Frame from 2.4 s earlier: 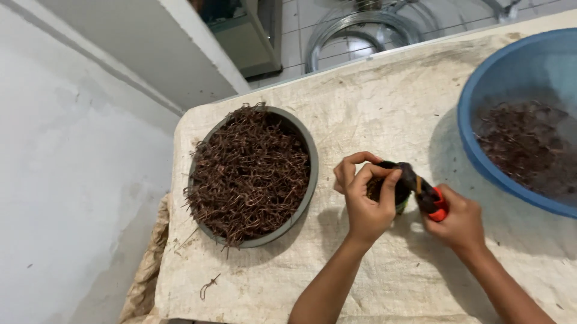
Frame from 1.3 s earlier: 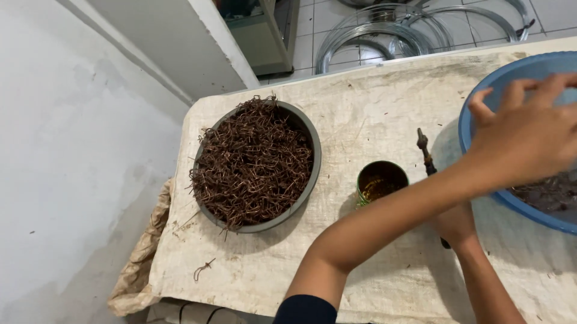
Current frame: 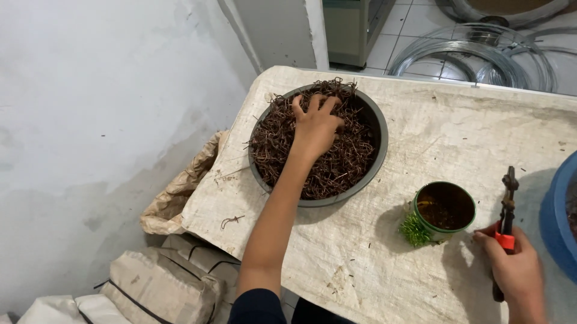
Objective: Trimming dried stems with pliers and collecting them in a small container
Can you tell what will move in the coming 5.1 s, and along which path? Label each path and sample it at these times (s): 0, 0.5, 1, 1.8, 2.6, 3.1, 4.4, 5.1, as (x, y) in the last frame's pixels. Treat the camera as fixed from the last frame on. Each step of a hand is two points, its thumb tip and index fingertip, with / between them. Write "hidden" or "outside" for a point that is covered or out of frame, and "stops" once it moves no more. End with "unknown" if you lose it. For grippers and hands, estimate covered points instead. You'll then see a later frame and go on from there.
black pliers with red grips: (506, 225) (509, 226) (508, 230) (481, 252) (483, 249) (489, 236) (525, 217) (514, 224)
dried brown stem piece: hidden (333, 107) (374, 111) (487, 180) (491, 187) (504, 195) hidden hidden
left hand: (335, 139)/(342, 130) (332, 114)/(332, 105) (365, 118)/(366, 105) (484, 173)/(488, 168) (484, 181)/(488, 184) (496, 189)/(502, 193) outside (345, 133)/(332, 135)
right hand: (481, 236)/(486, 238) (484, 237)/(488, 239) (484, 241)/(487, 239) (458, 263)/(458, 264) (459, 249)/(465, 256) (471, 241)/(476, 240) (489, 233)/(497, 231) (485, 228)/(491, 229)

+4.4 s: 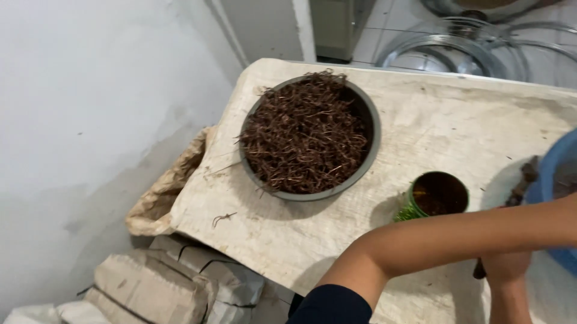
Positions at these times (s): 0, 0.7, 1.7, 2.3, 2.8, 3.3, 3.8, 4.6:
black pliers with red grips: (512, 202) (503, 209) (501, 223) (493, 237) (485, 240) (502, 234) (488, 234) (469, 246)
dried brown stem piece: hidden hidden (440, 151) (445, 157) (446, 154) (448, 150) (457, 154) (470, 180)
left hand: outside (339, 124)/(326, 126) (438, 135)/(441, 131) (455, 164)/(445, 159) (449, 149)/(444, 161) (435, 148)/(449, 155) (447, 171)/(449, 162) (467, 188)/(466, 178)
right hand: (479, 219)/(486, 216) (475, 214)/(481, 214) (475, 227)/(478, 227) (467, 241)/(470, 239) (459, 241)/(462, 241) (477, 239)/(478, 230) (467, 239)/(469, 230) (451, 258)/(459, 252)

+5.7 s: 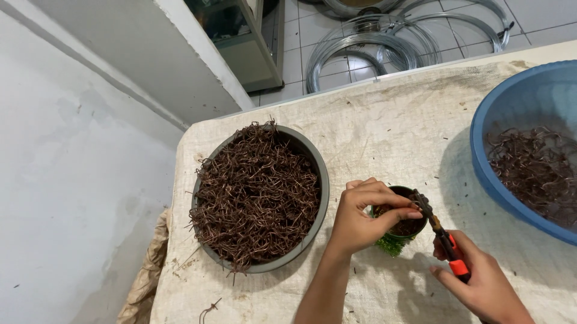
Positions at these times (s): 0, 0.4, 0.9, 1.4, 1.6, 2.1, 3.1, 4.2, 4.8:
black pliers with red grips: (448, 246) (442, 238) (437, 232) (439, 229) (442, 226) (443, 214) (457, 209) (453, 209) (445, 216)
looped dried brown stem piece: hidden hidden hidden hidden hidden hidden hidden (284, 155) (373, 166)
left hand: (419, 211)/(415, 207) (420, 210)/(416, 204) (416, 212)/(412, 207) (412, 212)/(411, 206) (411, 209)/(407, 199) (502, 197)/(496, 183) (286, 161)/(277, 151) (282, 167)/(274, 155) (393, 180)/(374, 155)
right hand: (432, 264)/(434, 247) (423, 246)/(434, 243) (424, 239)/(435, 239) (432, 244)/(442, 240) (435, 243)/(444, 233) (428, 232)/(437, 219) (443, 225)/(451, 223) (441, 226)/(448, 223) (437, 235)/(443, 224)

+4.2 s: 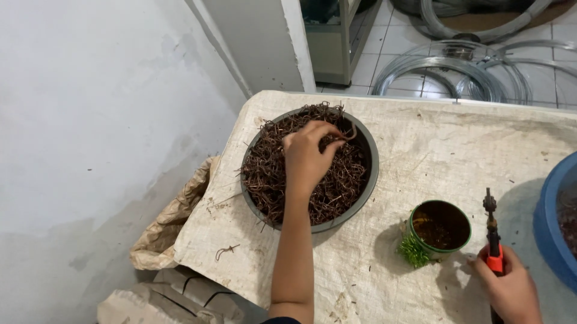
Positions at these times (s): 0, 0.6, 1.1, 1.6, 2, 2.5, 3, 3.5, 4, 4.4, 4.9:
black pliers with red grips: (493, 248) (482, 251) (491, 265) (490, 271) (489, 276) (494, 275) (497, 275) (488, 274) (473, 267) stops
looped dried brown stem piece: (348, 134) (436, 167) (456, 185) (461, 204) (464, 211) (472, 215) (463, 214) (469, 215) (468, 218) (473, 226) (473, 229)
left hand: (343, 145)/(339, 132) (452, 185)/(440, 157) (462, 204)/(467, 172) (454, 211)/(469, 189) (453, 222)/(473, 201) (455, 216)/(470, 199) (460, 207)/(469, 203) (466, 207)/(472, 202) (463, 209)/(474, 207) (472, 214)/(485, 214) (468, 216)/(484, 215)
right hand: (473, 259)/(481, 260) (466, 265)/(476, 258) (470, 279)/(469, 272) (476, 298)/(464, 286) (479, 302)/(473, 293) (481, 297)/(475, 292) (481, 293)/(472, 284) (468, 286)/(468, 283) (452, 270)/(458, 272) (457, 270)/(463, 274) (456, 273)/(461, 278)

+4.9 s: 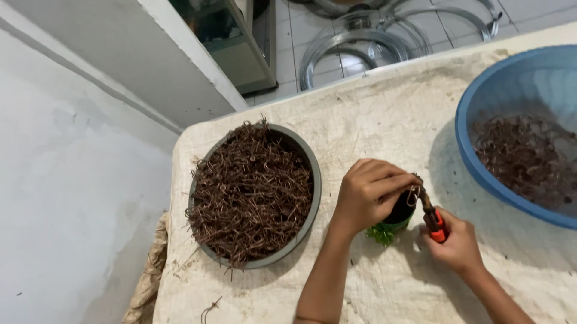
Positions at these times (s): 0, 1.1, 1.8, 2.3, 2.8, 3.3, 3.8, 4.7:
black pliers with red grips: (434, 221) (442, 205) (453, 218) (464, 226) (463, 223) (437, 222) (435, 224) (450, 201)
dried brown stem piece: hidden hidden hidden hidden hidden (317, 151) (372, 167) (384, 176)
left hand: (405, 184)/(416, 180) (525, 130)/(513, 131) (263, 158)/(256, 162) (270, 166)/(263, 169) (259, 162)/(255, 167) (317, 172)/(316, 162) (364, 188)/(372, 176) (358, 200)/(363, 211)
right hand: (423, 232)/(429, 233) (427, 209)/(439, 219) (435, 230)/(437, 226) (447, 247)/(450, 229) (441, 226)/(451, 228) (424, 230)/(434, 213) (421, 231)/(430, 223) (461, 227)/(475, 211)

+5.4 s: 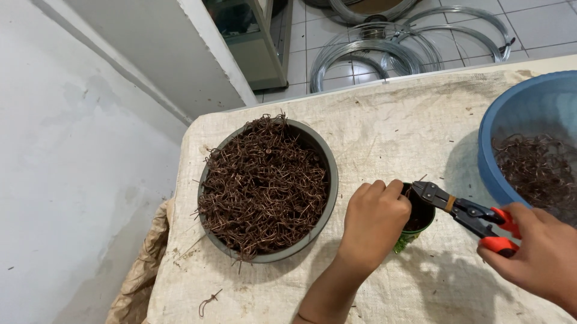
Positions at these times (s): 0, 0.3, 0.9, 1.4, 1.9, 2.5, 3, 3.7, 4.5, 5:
black pliers with red grips: (472, 216) (472, 214) (473, 216) (455, 230) (456, 230) (459, 232) (451, 232) (459, 239) (478, 218) (475, 199)
dried brown stem piece: (414, 185) (412, 185) (426, 185) (438, 175) (447, 177) (452, 177) (454, 183) (466, 189) (479, 176) (464, 158)
left hand: (386, 204)/(393, 218) (392, 208)/(401, 219) (402, 195)/(415, 192) (440, 185)/(440, 169) (450, 181)/(444, 181) (453, 180)/(452, 176) (455, 184)/(454, 180) (471, 194)/(473, 191) (524, 242)/(490, 212) (504, 211)/(486, 200)
right hand: (484, 247)/(503, 223) (484, 245)/(506, 219) (482, 245)/(497, 229) (443, 245)/(448, 248) (441, 237)/(438, 233) (446, 241)/(440, 239) (437, 244)/(441, 243) (447, 252)/(449, 248) (471, 242)/(466, 233) (464, 226)/(469, 187)

